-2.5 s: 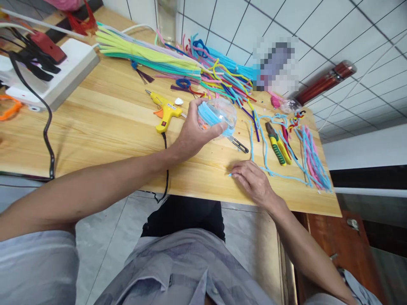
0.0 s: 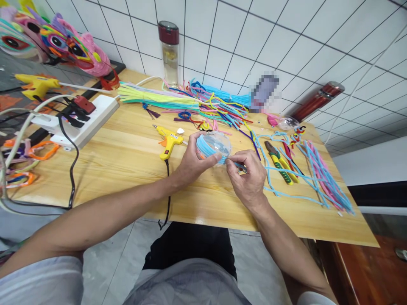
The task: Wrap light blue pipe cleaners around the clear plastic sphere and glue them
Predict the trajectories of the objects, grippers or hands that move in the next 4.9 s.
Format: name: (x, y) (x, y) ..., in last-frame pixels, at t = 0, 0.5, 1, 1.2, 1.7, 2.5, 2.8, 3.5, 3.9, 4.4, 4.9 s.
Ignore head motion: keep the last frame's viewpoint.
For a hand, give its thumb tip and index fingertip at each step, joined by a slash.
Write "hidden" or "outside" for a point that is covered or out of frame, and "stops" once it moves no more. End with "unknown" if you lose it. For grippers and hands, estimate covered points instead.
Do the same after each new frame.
light blue pipe cleaner: (276, 169) (277, 174) (277, 171) (277, 171) (276, 168) (270, 165) (272, 166) (268, 159) (271, 162) stops

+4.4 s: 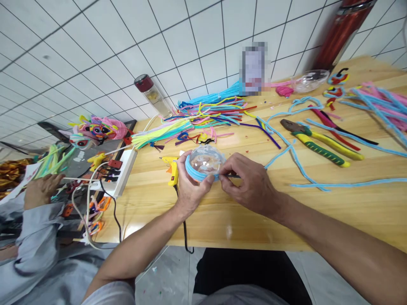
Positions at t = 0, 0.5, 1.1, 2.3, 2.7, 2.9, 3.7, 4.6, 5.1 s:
light blue pipe cleaner: (276, 158) (276, 157) (275, 157) (269, 150) (269, 153) (270, 153) (272, 154) (272, 155) (268, 153)
right hand: (225, 174)/(222, 178) (224, 173)/(222, 178) (224, 173)/(222, 178) (220, 176)/(219, 156) (220, 176)/(218, 155) (221, 174)/(218, 155) (221, 174)/(218, 155) (224, 173)/(222, 155) (221, 172)/(226, 159)

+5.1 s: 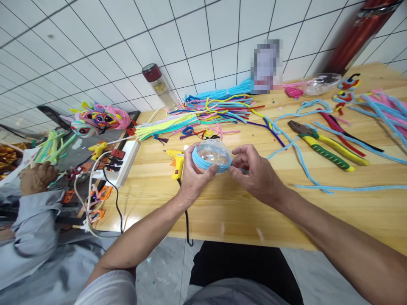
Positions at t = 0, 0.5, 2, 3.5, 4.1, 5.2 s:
light blue pipe cleaner: (277, 152) (272, 148) (264, 143) (267, 145) (268, 146) (272, 146)
left hand: (217, 166)/(200, 146) (217, 166)/(200, 146) (221, 174)/(197, 148) (223, 174)/(198, 148) (222, 174)/(198, 148) (213, 168)/(204, 148)

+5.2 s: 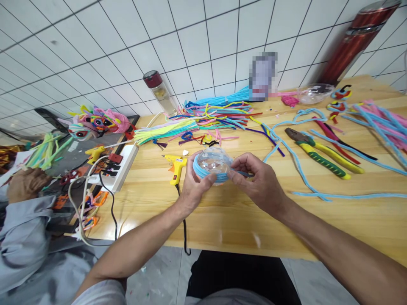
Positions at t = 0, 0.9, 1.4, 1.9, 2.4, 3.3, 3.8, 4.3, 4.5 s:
light blue pipe cleaner: (271, 153) (279, 157) (277, 153) (277, 154) (277, 154) (281, 166) (279, 162) (274, 160) (272, 157)
left hand: (213, 175)/(203, 154) (219, 177)/(203, 153) (219, 173)/(210, 156) (217, 171)/(210, 156) (220, 176)/(210, 156) (219, 173)/(206, 155) (222, 175)/(207, 155) (218, 171)/(208, 156) (218, 171)/(210, 156)
right hand: (226, 171)/(232, 169) (227, 171)/(233, 168) (233, 172)/(220, 175) stops

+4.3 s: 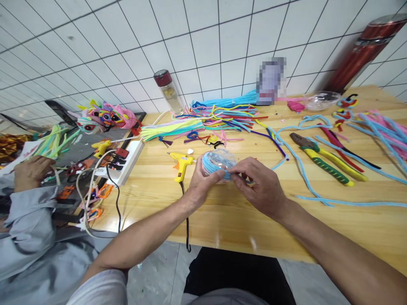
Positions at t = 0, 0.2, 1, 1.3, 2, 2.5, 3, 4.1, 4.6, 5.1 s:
left hand: (224, 170)/(214, 156) (225, 171)/(215, 156) (211, 159)/(210, 154) (212, 160)/(209, 154) (216, 163)/(209, 155) (217, 167)/(211, 155) (217, 169)/(210, 156) (219, 169)/(211, 156) (222, 173)/(208, 155) (224, 174)/(212, 155)
right hand: (234, 173)/(227, 174) (235, 173)/(227, 175) (236, 173)/(229, 176) (237, 173)/(227, 173) (238, 176)/(220, 174) (239, 176)/(222, 174) (238, 177)/(222, 176) (238, 177)/(222, 176) (228, 178)/(235, 153) (226, 177)/(231, 152)

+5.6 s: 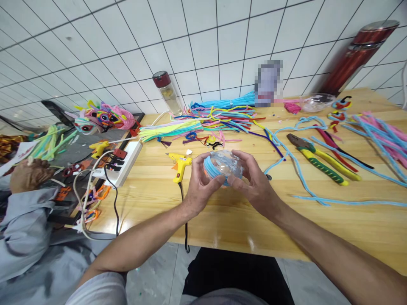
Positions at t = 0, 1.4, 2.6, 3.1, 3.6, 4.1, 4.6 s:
clear plastic sphere wrapped in light blue: (223, 168) (223, 168) (220, 166) (219, 164) (218, 164) (225, 173) (230, 174)
light blue pipe cleaner: (276, 164) (275, 162) (266, 183) (265, 183) (255, 188) (277, 163) (286, 165)
left hand: (224, 176)/(210, 156) (224, 178)/(210, 157) (216, 170)/(205, 154) (217, 171)/(205, 154) (218, 176)/(204, 153) (227, 194)/(209, 160) (230, 194)/(212, 162)

